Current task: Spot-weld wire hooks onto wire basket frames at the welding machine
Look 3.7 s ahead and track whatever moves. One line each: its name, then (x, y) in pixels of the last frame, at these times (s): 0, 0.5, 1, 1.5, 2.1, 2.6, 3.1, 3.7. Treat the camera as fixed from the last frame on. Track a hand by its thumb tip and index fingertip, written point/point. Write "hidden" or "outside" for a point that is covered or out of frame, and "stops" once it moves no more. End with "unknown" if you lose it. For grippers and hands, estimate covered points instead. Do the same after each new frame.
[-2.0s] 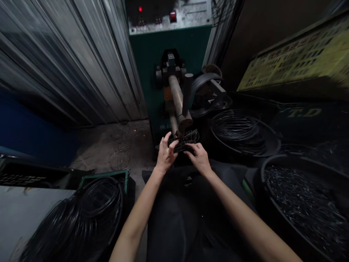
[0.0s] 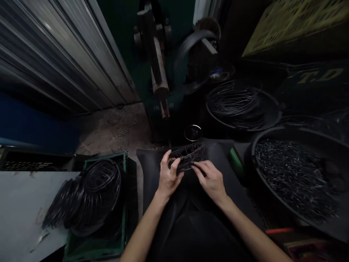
small wire hook: (192, 164) (190, 165) (189, 165) (189, 163) (191, 163) (196, 161) (198, 156) (185, 168)
left hand: (180, 170)/(179, 158) (181, 169)/(182, 160) (181, 166)/(183, 158) (181, 165)/(183, 156) (182, 167)/(182, 157) (182, 167)/(182, 158) (182, 167)/(183, 157) (184, 169)/(182, 166)
right hand: (195, 166)/(192, 163) (192, 169)/(191, 167) (192, 167)/(192, 167) (192, 164)/(192, 165) (193, 164)/(193, 165) (199, 163)/(198, 164) (201, 160)/(201, 162) (188, 170)/(190, 169)

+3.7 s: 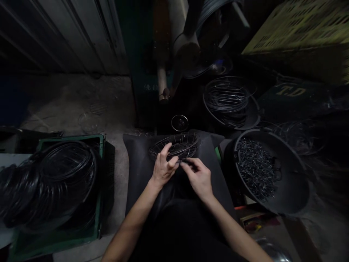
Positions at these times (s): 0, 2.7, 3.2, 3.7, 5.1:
round wire basket frame: (176, 147) (178, 157) (177, 156) (178, 154) (182, 141)
needle-nose pliers: hidden (254, 218) (233, 199) (236, 196) (249, 183)
left hand: (178, 161)/(178, 159) (177, 174)/(185, 176) (187, 184)/(196, 187) (186, 184)/(198, 188) (162, 148)/(147, 128)
right hand: (185, 163)/(185, 162) (263, 231)/(255, 222) (241, 223)/(241, 217) (241, 210)/(227, 181) (239, 189)/(238, 184)

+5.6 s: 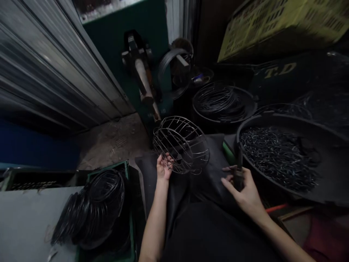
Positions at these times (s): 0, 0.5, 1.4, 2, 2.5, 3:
round wire basket frame: (182, 145) (178, 148) (167, 156) (169, 143) (167, 142) (158, 126)
needle-nose pliers: (239, 171) (244, 145) (171, 181) (154, 194) (147, 192) (114, 122)
left hand: (162, 153)/(166, 155) (160, 157)/(165, 157) (170, 151)/(169, 146) (169, 131)/(170, 126) (169, 131)/(170, 126) (168, 128)/(168, 123)
right hand: (223, 177)/(231, 169) (229, 152)/(228, 149) (187, 169)/(174, 170) (175, 171)/(168, 178) (166, 171)/(160, 177) (137, 116)/(125, 114)

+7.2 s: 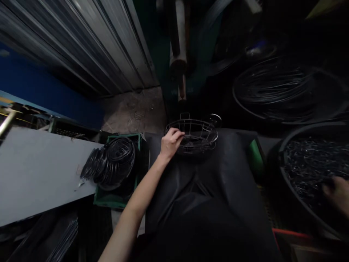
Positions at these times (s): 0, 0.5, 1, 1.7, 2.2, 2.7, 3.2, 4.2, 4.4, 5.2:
round wire basket frame: (193, 136) (194, 137) (195, 136) (194, 138) (196, 143) (197, 144) (198, 144) (190, 134) (188, 132) (186, 119)
small wire hook: hidden hidden hidden (275, 178) (228, 163) (206, 157) (205, 150) (194, 132) (191, 131) (188, 122)
left hand: (183, 136)/(185, 134) (179, 135)/(180, 135) (183, 135)/(171, 120) (180, 137)/(166, 116) (181, 148)/(178, 134) (183, 149)/(182, 135) (184, 149)/(186, 134) (179, 143)/(181, 128) (178, 141)/(179, 126) (174, 130)/(173, 116)

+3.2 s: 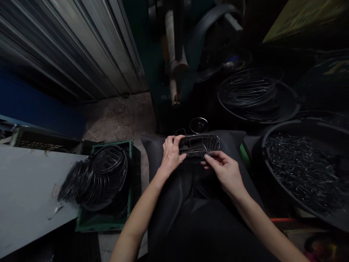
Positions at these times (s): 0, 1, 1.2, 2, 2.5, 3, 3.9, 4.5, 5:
round wire basket frame: (198, 146) (189, 137) (186, 135) (183, 123) (182, 115) (180, 109) (179, 106) stops
small wire hook: (206, 151) (193, 134) (190, 134) (186, 125) (184, 120) (181, 114) (180, 109) (180, 108) hidden
left hand: (183, 153)/(184, 137) (178, 147)/(180, 131) (176, 145)/(178, 130) (172, 133)/(171, 120) (170, 127)/(168, 114) (168, 123)/(165, 110) (168, 119)/(164, 107) stops
right hand: (205, 155)/(206, 155) (192, 138)/(194, 139) (190, 137)/(191, 138) (186, 129)/(188, 128) (185, 123)/(185, 122) (183, 118)/(182, 117) (181, 113)/(181, 112) stops

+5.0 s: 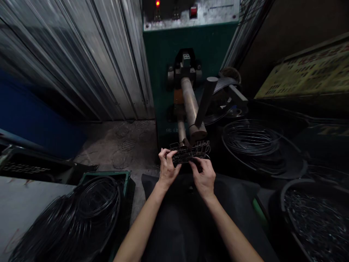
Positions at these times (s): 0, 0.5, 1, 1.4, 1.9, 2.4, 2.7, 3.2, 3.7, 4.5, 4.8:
round wire basket frame: (189, 152) (189, 152) (189, 152) (190, 152) (193, 158) (201, 181) (194, 187) (197, 191) (200, 200) (202, 199) (203, 203)
left hand: (177, 162)/(176, 151) (178, 161)/(175, 151) (177, 161)/(176, 151) (177, 161)/(175, 151) (181, 166)/(176, 152) (186, 186)/(181, 172) (177, 194)/(164, 178) (176, 196)/(165, 180) (182, 202)/(166, 182) stops
right hand: (193, 161)/(192, 158) (191, 161)/(190, 159) (192, 161)/(190, 160) (194, 164)/(193, 159) (263, 218)/(260, 211) (246, 221)/(241, 216) (253, 222)/(250, 216) (263, 204)/(258, 200) (241, 194)/(238, 190) (232, 191)/(230, 188) (223, 182)/(220, 178)

